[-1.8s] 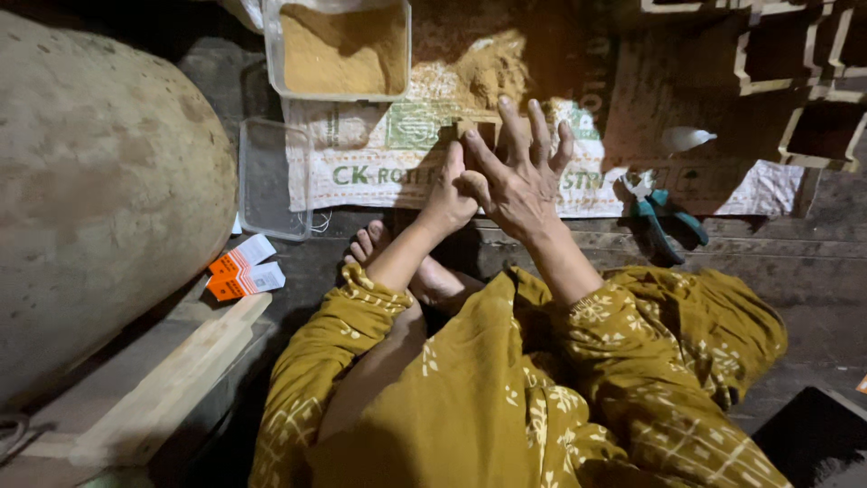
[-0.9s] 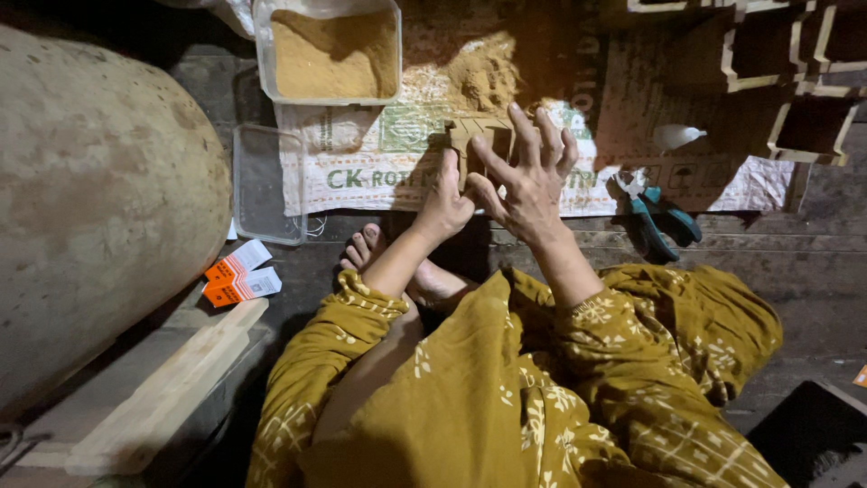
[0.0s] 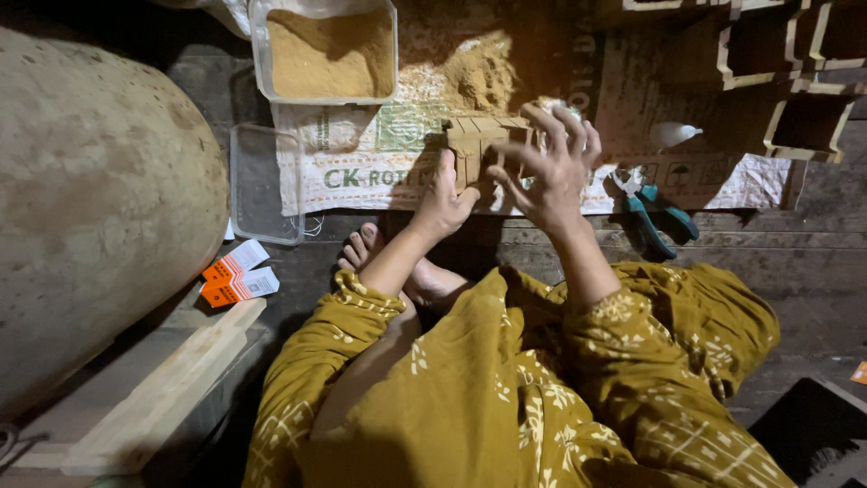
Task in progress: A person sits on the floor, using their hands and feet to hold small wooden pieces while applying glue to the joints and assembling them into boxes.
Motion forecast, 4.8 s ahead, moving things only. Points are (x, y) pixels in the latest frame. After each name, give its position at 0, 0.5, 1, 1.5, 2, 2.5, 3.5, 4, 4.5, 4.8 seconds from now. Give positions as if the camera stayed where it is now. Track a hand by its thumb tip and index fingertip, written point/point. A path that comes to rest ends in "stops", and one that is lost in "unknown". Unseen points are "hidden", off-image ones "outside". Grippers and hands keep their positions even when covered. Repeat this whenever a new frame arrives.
left hand: (473, 191)/(458, 149) (471, 185)/(469, 159) (468, 189)/(464, 169) (485, 192)/(467, 146) (473, 191)/(455, 143) (480, 190)/(462, 164) (491, 186)/(468, 163) (476, 190)/(471, 148) (482, 192)/(449, 146) (489, 183)/(469, 149)
right hand: (490, 160)/(496, 144) (472, 146)/(502, 101) (474, 130)/(488, 101) (467, 138)/(479, 110) (467, 117)/(481, 106) (560, 113)/(561, 101) (499, 163)/(508, 155) (484, 165)/(488, 145) (473, 141)/(460, 130) (522, 91)/(522, 77)

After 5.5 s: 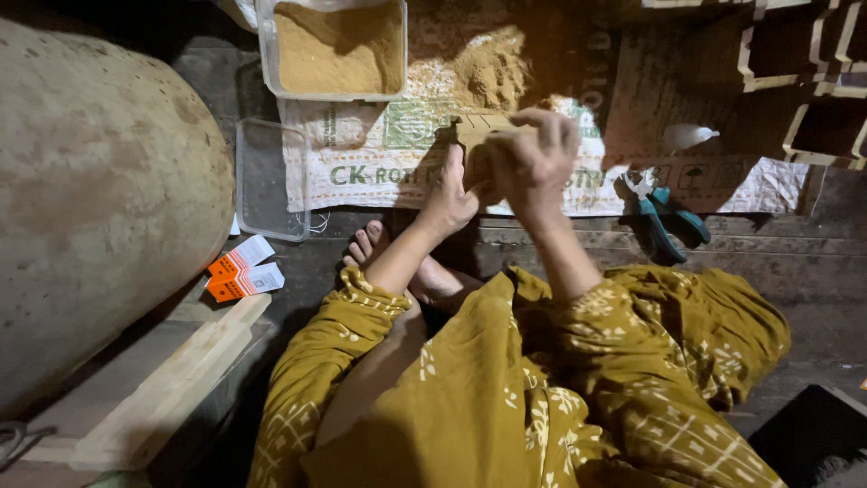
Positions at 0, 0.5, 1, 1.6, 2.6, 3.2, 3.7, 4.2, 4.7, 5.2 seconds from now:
small white glue bottle: (688, 136) (688, 136) (688, 136) (688, 136) (627, 146) (488, 173) (480, 171) (478, 170) (489, 169) (504, 162)
left hand: (482, 183)/(473, 151) (469, 193)/(469, 133) (482, 185)/(479, 154) (485, 182)/(470, 147) (512, 195)/(488, 161) (498, 190)/(479, 157) (500, 194)/(474, 148) (499, 179)/(487, 170) (500, 184)/(485, 168) (520, 192)/(490, 170)
right hand: (493, 131)/(498, 142) (459, 167)/(461, 131) (468, 164)/(470, 146) (480, 172)/(472, 150) (620, 143)/(614, 142) (487, 179)/(496, 167) (488, 175)/(491, 169) (489, 179)/(485, 169) (502, 177)/(495, 167) (519, 168)/(510, 162)

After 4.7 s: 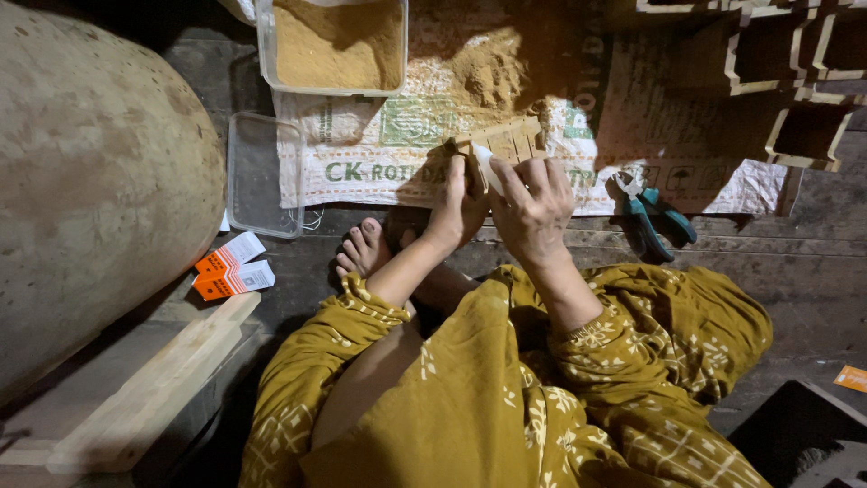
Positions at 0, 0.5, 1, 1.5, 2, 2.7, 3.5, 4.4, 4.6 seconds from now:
small slotted wooden box: (500, 150) (498, 154) (495, 158) (495, 156) (482, 141) (453, 122) (492, 160) (459, 116) (455, 132)
small white glue bottle: (490, 168) (505, 161) (527, 157) (544, 154) (598, 137) (676, 137) stops
left hand: (499, 184)/(485, 168) (519, 192)/(489, 170) (522, 185)/(492, 173) (511, 188)/(487, 173) (485, 180)/(464, 141) (462, 163)/(439, 120) (453, 138)/(441, 167) (448, 155)/(440, 131) (421, 127)/(415, 172)
right hand: (501, 177)/(495, 166) (518, 168)/(510, 162) (536, 164)/(527, 154) (553, 162)/(544, 152) (586, 149)/(605, 139) (662, 154)/(691, 134) (521, 146)/(517, 153) (496, 86)/(499, 81) (515, 103)/(526, 99)

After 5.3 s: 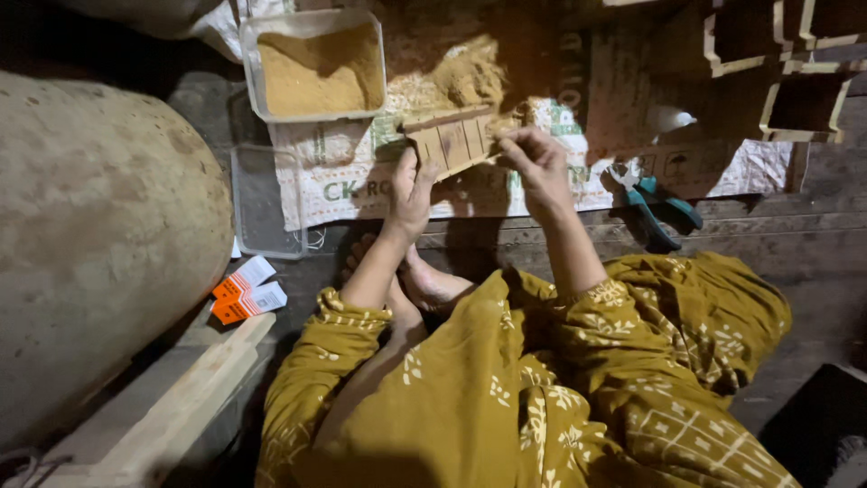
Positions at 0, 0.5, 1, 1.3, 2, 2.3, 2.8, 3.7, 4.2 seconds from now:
left hand: (427, 161)/(434, 149) (436, 154)/(440, 151) (436, 156)/(434, 155) (435, 153)/(427, 148) (454, 173)/(412, 139) (453, 170)/(413, 136) (454, 166)/(422, 133) (450, 167)/(424, 147) (451, 173)/(410, 142)
right hand: (503, 140)/(502, 137) (488, 152)/(500, 140) (484, 149)/(498, 140) (488, 164)/(505, 135) (501, 98)/(507, 99) (514, 120)/(525, 121) (466, 168)/(471, 138) (471, 165)/(475, 142) (487, 101)/(497, 77)

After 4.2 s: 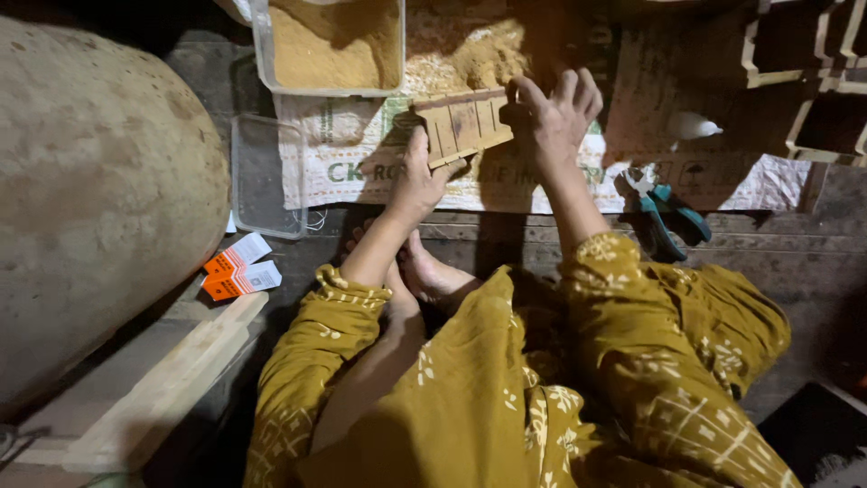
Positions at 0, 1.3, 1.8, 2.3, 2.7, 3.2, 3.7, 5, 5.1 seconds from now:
small slotted wooden box: (463, 126) (488, 123) (446, 120) (483, 129) (486, 125) (485, 129) (414, 163) (461, 121) (463, 121)
clear plastic tub of sawdust: (331, 41) (331, 41) (331, 41) (331, 41) (331, 41) (331, 41) (331, 41) (597, 68) (599, 68)
left hand: (462, 163)/(421, 126) (464, 162)/(461, 143) (448, 153)/(426, 129) (481, 164)/(465, 144) (460, 167)/(461, 144) (462, 163)/(460, 144) (421, 199)/(402, 172) (463, 155)/(442, 137) (468, 153)/(448, 136)
right hand: (505, 91)/(520, 67) (470, 171)/(473, 149) (522, 96)/(530, 80) (548, 88)/(553, 94) (484, 143)/(484, 145) (471, 169)/(474, 158) (432, 45)/(438, 32) (592, 127)/(603, 111) (592, 123)/(596, 117)

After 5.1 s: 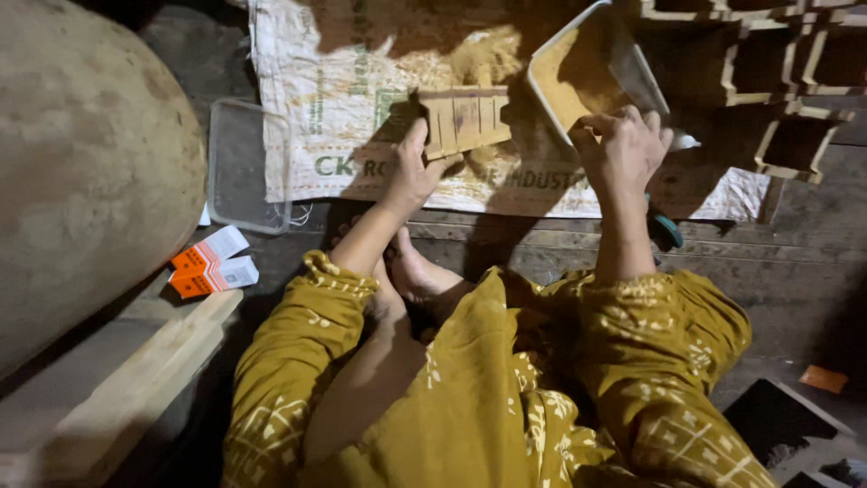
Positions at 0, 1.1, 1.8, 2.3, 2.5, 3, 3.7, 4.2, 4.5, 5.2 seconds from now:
small slotted wooden box: (463, 121) (462, 107) (472, 111) (476, 109) (476, 106) (472, 108) (448, 111) stops
left hand: (467, 153)/(448, 135) (434, 147)/(442, 141) (462, 152)/(442, 111) (459, 141)/(457, 125) (441, 150)/(454, 127) (429, 151)/(437, 107) (435, 146)/(422, 121) (444, 151)/(433, 126) (446, 146)/(437, 117) (446, 146)/(438, 116)
right hand: (585, 131)/(588, 126) (463, 116)/(476, 102) (583, 82)/(581, 89) (475, 141)/(475, 136) (456, 147)/(457, 142) (443, 121)/(472, 115) (503, 123)/(508, 114) (493, 131)/(505, 108) (488, 114)/(499, 111) (478, 150)/(463, 130)

